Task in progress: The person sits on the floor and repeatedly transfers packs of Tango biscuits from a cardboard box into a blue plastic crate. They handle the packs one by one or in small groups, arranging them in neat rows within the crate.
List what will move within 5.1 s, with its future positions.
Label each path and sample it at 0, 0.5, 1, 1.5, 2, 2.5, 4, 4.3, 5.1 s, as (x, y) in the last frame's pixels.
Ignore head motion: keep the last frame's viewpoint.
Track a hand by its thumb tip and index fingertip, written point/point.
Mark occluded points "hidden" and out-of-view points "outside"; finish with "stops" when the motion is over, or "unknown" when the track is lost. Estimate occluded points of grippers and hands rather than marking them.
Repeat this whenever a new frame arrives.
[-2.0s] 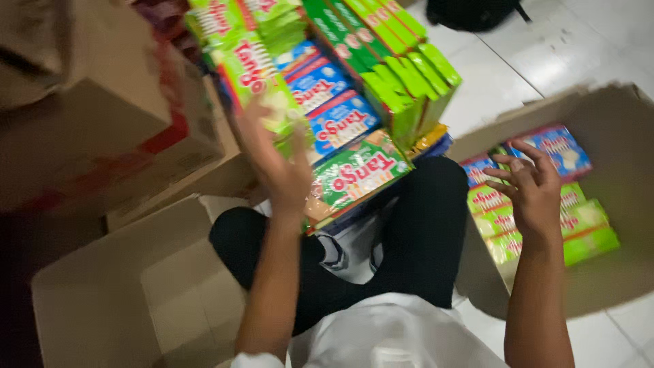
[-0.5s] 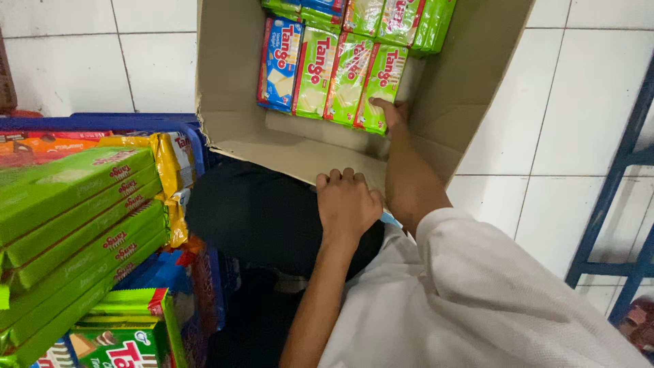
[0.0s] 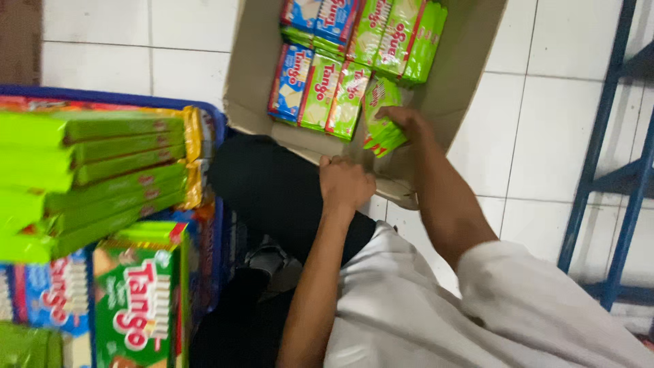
bunch of light green Tango packs: (384, 114) (316, 125) outside outside outside outside outside stops
left hand: (368, 171)/(357, 178) (308, 177)/(258, 128) outside outside (161, 291)/(58, 301) (109, 295)/(23, 296) (361, 145)/(355, 134) (363, 170)/(352, 169) (352, 175)/(345, 169)
right hand: (371, 119)/(378, 123) (349, 167)/(335, 115) (272, 324)/(196, 209) (143, 304)/(88, 297) (160, 287)/(116, 285) (127, 269)/(103, 274) (362, 116)/(356, 113) (358, 125)/(372, 121) (330, 124)/(368, 93)

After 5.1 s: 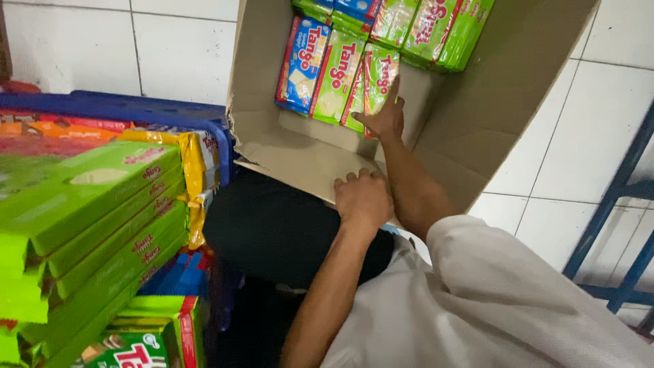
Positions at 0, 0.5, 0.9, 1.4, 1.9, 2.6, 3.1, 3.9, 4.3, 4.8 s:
light green Tango pack: (380, 90) (368, 88) (336, 226) outside outside outside outside outside (123, 358) (118, 353)
left hand: (382, 193)/(373, 182) (370, 165)/(366, 150) (343, 235)/(267, 184) outside outside outside outside outside outside outside
right hand: (353, 115)/(399, 78) (358, 107)/(380, 60) (367, 227)/(353, 145) outside outside outside outside (216, 345)/(167, 318) (225, 317)/(184, 288) (226, 313)/(190, 287)

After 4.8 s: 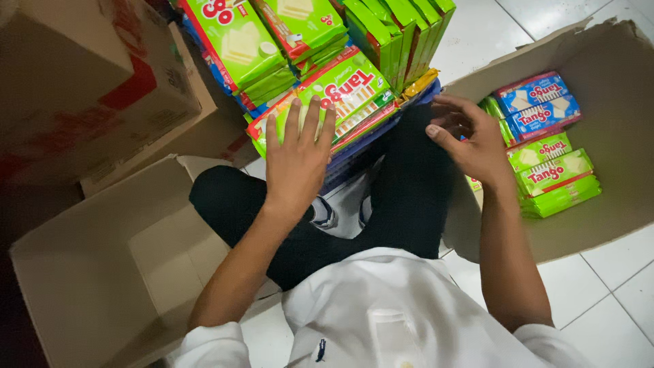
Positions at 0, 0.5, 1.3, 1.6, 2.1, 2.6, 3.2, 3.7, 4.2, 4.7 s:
light green Tango pack: (322, 102) (316, 115) (284, 114) (284, 114) (284, 114) (284, 114) hidden hidden hidden hidden
light green Tango pack: (475, 177) (475, 177) (475, 177) (475, 181) (487, 179) (525, 129) (304, 102) (314, 102) (303, 95) (303, 95)
light green Tango pack: hidden hidden hidden hidden hidden hidden (474, 173) (474, 173) (474, 173) (463, 182)
left hand: (324, 160)/(331, 109) (352, 151)/(338, 104) (484, 215)/(481, 205) (469, 220)/(464, 210) (477, 207)/(480, 192) (498, 144)/(492, 104) (276, 104)/(285, 64) (325, 144)/(312, 91) (345, 133)/(347, 84) (453, 216)/(458, 210)
right hand: (427, 130)/(435, 98) (464, 130)/(474, 104) (468, 189)/(471, 203) (465, 189)/(465, 201) (477, 181)/(477, 187) (536, 152)/(532, 130) (451, 132)/(442, 114) (477, 143)/(469, 137) (499, 173)/(495, 177) (456, 185)/(456, 196)

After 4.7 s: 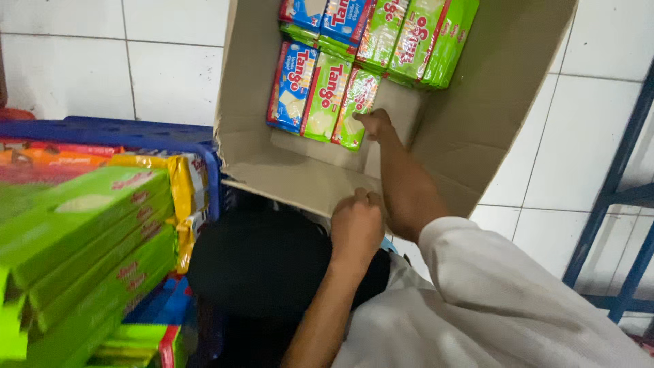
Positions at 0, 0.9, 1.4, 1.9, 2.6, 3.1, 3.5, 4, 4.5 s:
light green Tango pack: (357, 107) (358, 102) outside outside outside stops
blue Tango vanilla pack: (292, 87) (292, 87) (292, 87) (292, 87) (292, 87) (292, 87) (295, 85) (293, 100) (266, 147)
left hand: (371, 213)/(370, 201) (370, 179)/(316, 133) outside outside (310, 311)/(294, 288) (352, 201)/(350, 200) (357, 203)/(357, 204) (331, 172)/(326, 171) (275, 311)/(164, 291)
right hand: (354, 117)/(364, 119) (354, 100)/(373, 68) (310, 267)/(298, 219) (278, 241)/(260, 205) (337, 138)/(343, 124) (322, 105)/(328, 110) (291, 83)/(312, 83) (288, 97)/(301, 85) (270, 235)/(267, 172)

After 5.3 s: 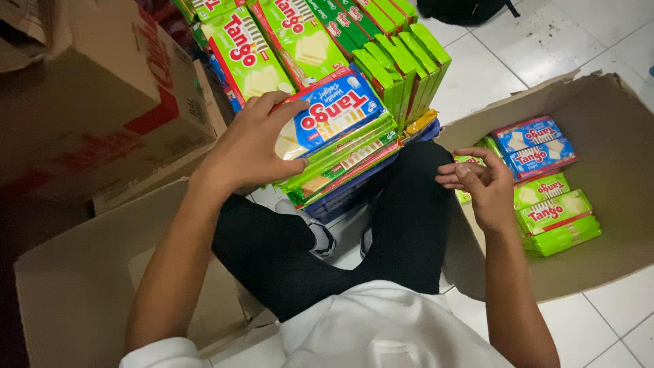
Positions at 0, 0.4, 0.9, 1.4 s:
blue Tango vanilla pack: (322, 116) (315, 123) (263, 141) hidden
left hand: (302, 164)/(307, 107) (331, 175)/(325, 101) (467, 223)/(470, 220) (456, 236)/(449, 234)
right hand: (459, 166)/(458, 151) (487, 170)/(485, 157) (490, 201)/(491, 210) (475, 205)/(486, 225)

